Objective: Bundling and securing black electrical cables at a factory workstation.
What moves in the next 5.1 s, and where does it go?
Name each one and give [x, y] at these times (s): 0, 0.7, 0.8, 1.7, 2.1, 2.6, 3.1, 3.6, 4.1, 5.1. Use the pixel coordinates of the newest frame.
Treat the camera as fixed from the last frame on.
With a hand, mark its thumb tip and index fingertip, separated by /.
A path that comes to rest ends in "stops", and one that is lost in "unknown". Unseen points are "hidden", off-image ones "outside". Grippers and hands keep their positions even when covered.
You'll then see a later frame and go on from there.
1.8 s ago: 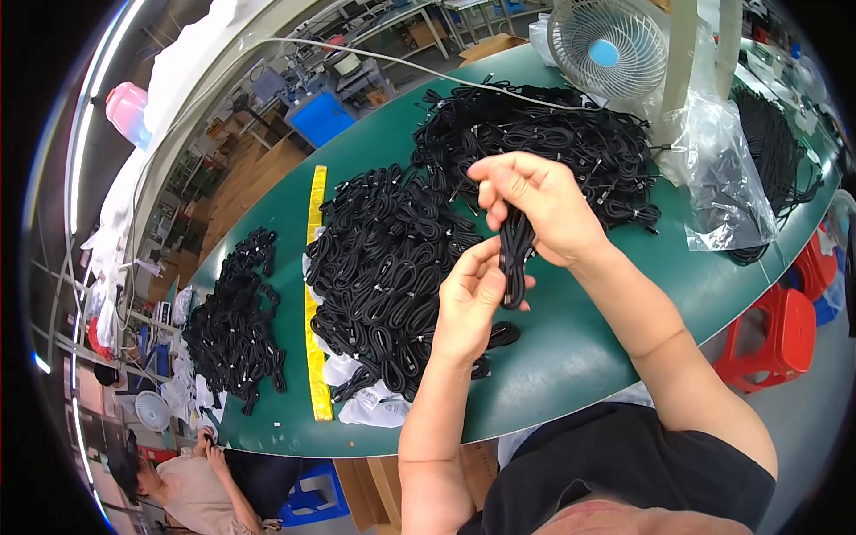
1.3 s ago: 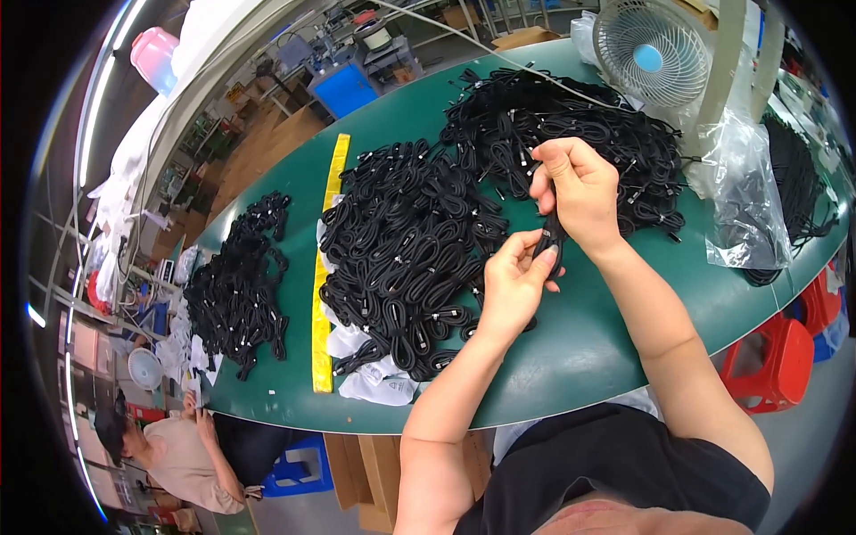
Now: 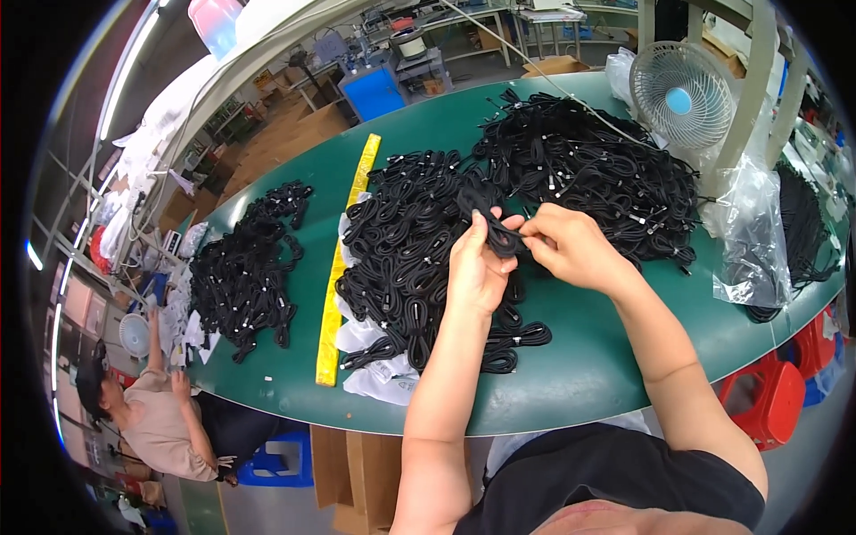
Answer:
coiled black cable: [492, 227] [521, 216] [518, 216] [518, 236] [498, 225] [500, 221] [521, 230] [575, 223] [583, 237] [533, 215]
left hand: [475, 214]/[499, 211] [528, 243]/[542, 230] [521, 236]/[532, 226] [490, 233]/[486, 212] [481, 222]/[490, 203] [497, 225]/[506, 207] [502, 225]/[529, 213] [568, 262]/[558, 222] [571, 263]/[571, 243] [511, 236]/[508, 215]
right hand: [533, 242]/[533, 235] [549, 245]/[546, 215] [549, 246]/[548, 212] [543, 215]/[537, 249] [527, 263]/[524, 218] [553, 240]/[560, 229] [553, 226]/[565, 194] [604, 149]/[575, 160] [624, 150]/[588, 170] [583, 197]/[563, 180]

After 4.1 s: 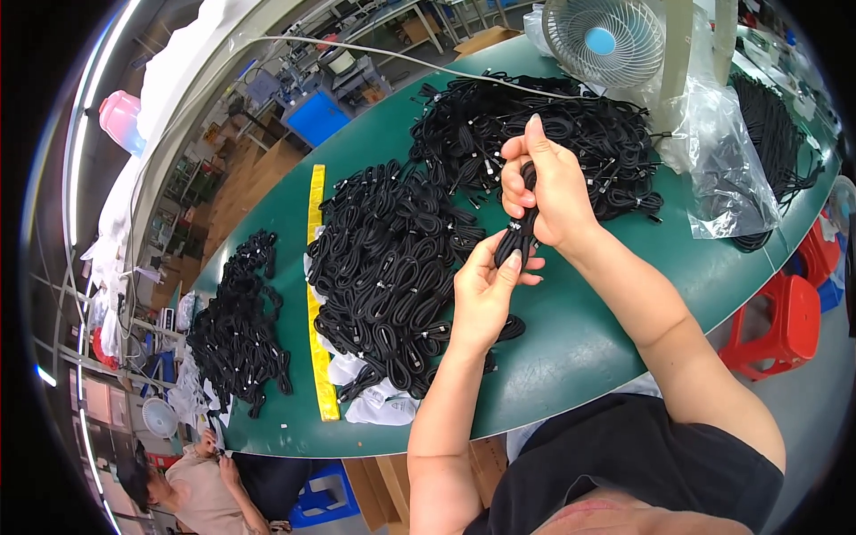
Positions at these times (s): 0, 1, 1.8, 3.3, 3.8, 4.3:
coiled black cable: [519, 225] [457, 218] [474, 221] hidden hidden hidden
coiled black cable: hidden hidden hidden [525, 186] [492, 206] [488, 249]
left hand: [515, 254]/[513, 230] [443, 245]/[434, 225] [457, 263]/[441, 213] [341, 250]/[358, 239] [477, 240]/[448, 214] [499, 260]/[505, 245]
right hand: [537, 119]/[504, 153] [499, 187]/[479, 172] [494, 200]/[481, 180] [521, 211]/[521, 204] [481, 181]/[484, 174] [489, 185]/[502, 200]

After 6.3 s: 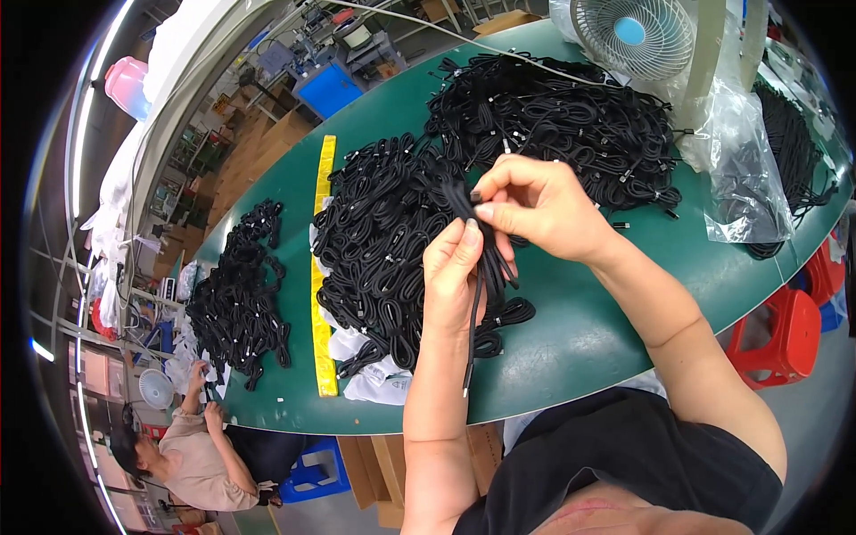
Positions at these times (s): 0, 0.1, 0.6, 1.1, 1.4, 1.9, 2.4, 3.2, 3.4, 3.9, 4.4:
coiled black cable: [471, 225] [471, 225] [418, 225] [457, 202] [449, 202] [459, 211] [490, 210] [481, 200] [486, 199] [480, 191] [476, 195]
left hand: [470, 228]/[496, 216] [471, 227]/[493, 216] [404, 212]/[420, 204] [442, 214]/[461, 196] [443, 219]/[456, 199] [447, 214]/[444, 183] [497, 232]/[476, 199] [464, 219]/[458, 198] [469, 223]/[460, 200] [464, 218]/[454, 200] [448, 216]/[439, 208]
right hand: [482, 214]/[478, 207] [482, 219]/[479, 212] [471, 259]/[482, 242] [475, 229]/[482, 221] [476, 238]/[483, 228] [477, 221]/[479, 213] [514, 201]/[499, 161] [522, 171]/[499, 145] [518, 166]/[497, 143] [516, 162]/[497, 131] [510, 163]/[494, 144]

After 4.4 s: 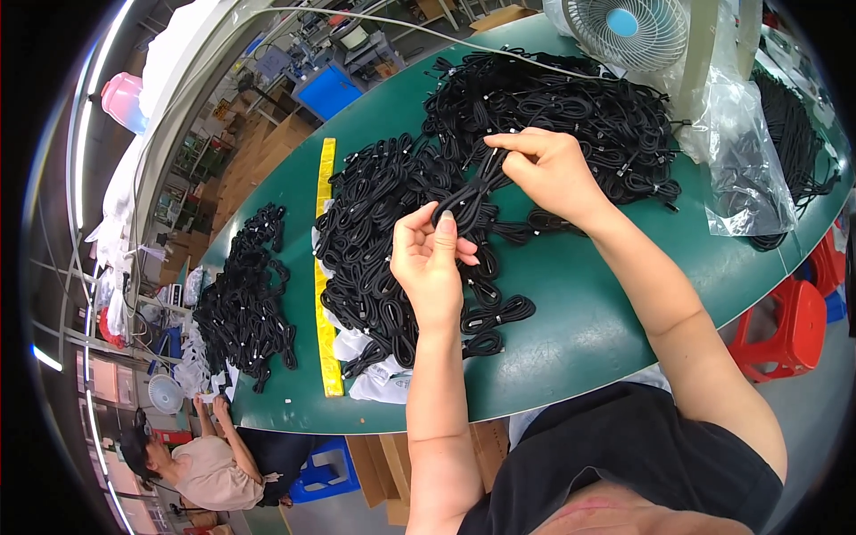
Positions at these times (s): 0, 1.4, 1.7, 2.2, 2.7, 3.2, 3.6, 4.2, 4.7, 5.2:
coiled black cable: [473, 194] [535, 204] [540, 233] [501, 265] [369, 200] hidden hidden hidden hidden hidden
coiled black cable: hidden hidden hidden hidden hidden [404, 147] [392, 126] [468, 174] [447, 293] [460, 326]
left hand: [446, 216]/[437, 207] [527, 226]/[526, 224] [502, 243]/[528, 237] [469, 262]/[514, 284] [364, 210]/[349, 214] [413, 169]/[412, 150] [394, 142]/[385, 116] [476, 197]/[451, 145] [454, 319]/[418, 256] [456, 346]/[429, 295]
right hand: [507, 161]/[491, 142] [527, 117]/[516, 132] [506, 144]/[495, 169] [470, 197]/[459, 226] [528, 125]/[515, 126] [528, 132]/[522, 130] [525, 132]/[517, 128] [501, 191]/[494, 184] [475, 273]/[479, 282] [497, 303]/[497, 295]

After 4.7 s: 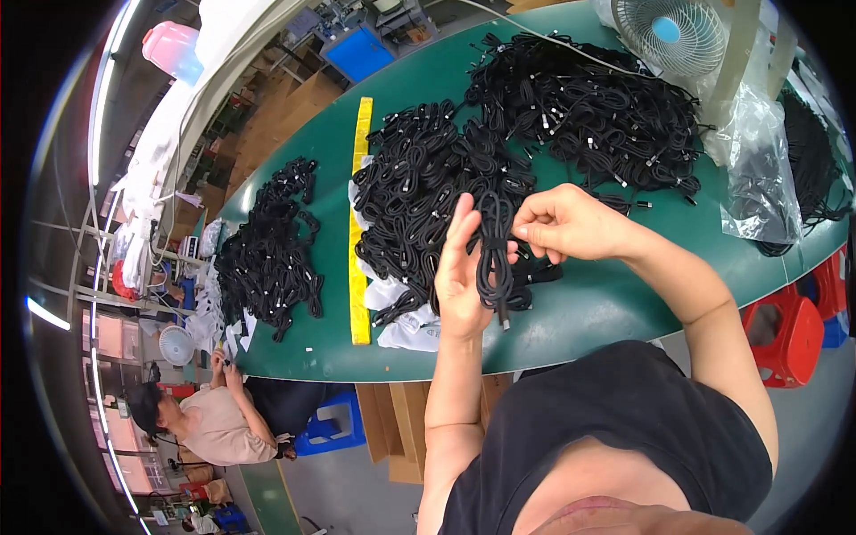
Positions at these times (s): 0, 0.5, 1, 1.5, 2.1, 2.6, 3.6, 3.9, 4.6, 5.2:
coiled black cable: [495, 247] [503, 278] [532, 302] [541, 304] [544, 296] [515, 265] [533, 263] [532, 259] [556, 277] [549, 273]
left hand: [501, 271]/[472, 212] [498, 296]/[476, 249] [529, 292]/[531, 282] [536, 291]/[551, 294] [534, 286]/[547, 284] [511, 268]/[517, 253] [538, 279]/[540, 252] [539, 274]/[545, 248] [545, 290]/[551, 265] [542, 297]/[535, 276]
right hand: [521, 233]/[522, 241] [538, 261]/[538, 254] [553, 303]/[564, 279] [567, 302]/[574, 281] [576, 289]/[583, 272] [559, 322]/[573, 285] [560, 285]/[567, 279] [560, 287]/[565, 281] [557, 244]/[549, 228] [563, 249]/[558, 234]

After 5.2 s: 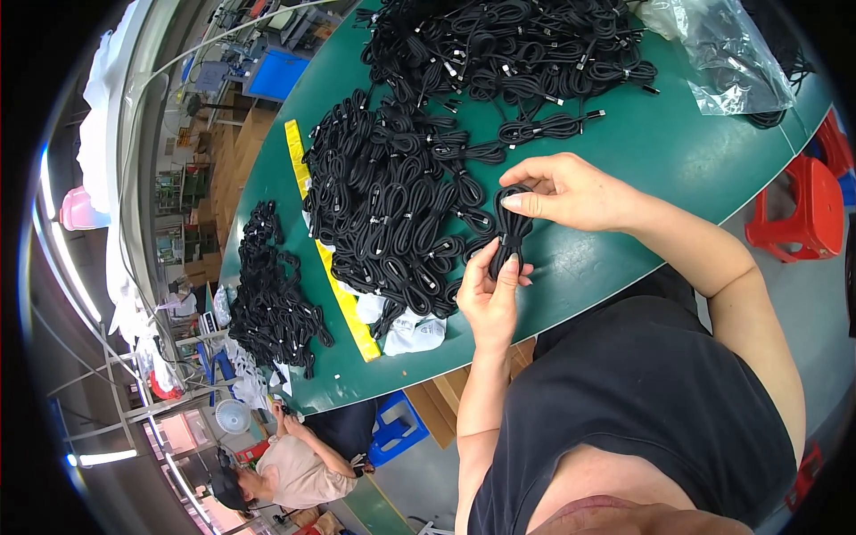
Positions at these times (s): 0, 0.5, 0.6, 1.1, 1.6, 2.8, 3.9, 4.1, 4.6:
coiled black cable: [510, 234] [518, 233] [521, 237] [520, 238] [516, 234] [523, 154] [497, 147] [381, 144] hidden
coiled black cable: [540, 128] [540, 128] [540, 128] [540, 128] [540, 128] [540, 128] [540, 128] [540, 128] [484, 130]
left hand: [513, 261]/[499, 240] [519, 264]/[519, 255] [519, 267]/[522, 262] [522, 267]/[520, 261] [526, 260]/[510, 248] [526, 168]/[538, 167] [492, 177]/[488, 161] [399, 181]/[398, 168] [489, 154]/[491, 137]
right hand: [509, 208]/[506, 187] [519, 197]/[500, 180] [520, 197]/[500, 189] [540, 211]/[512, 189] [533, 205]/[525, 193] [475, 86]/[471, 103] [471, 88]/[460, 92] [500, 104]/[505, 96] [485, 147]/[484, 119]

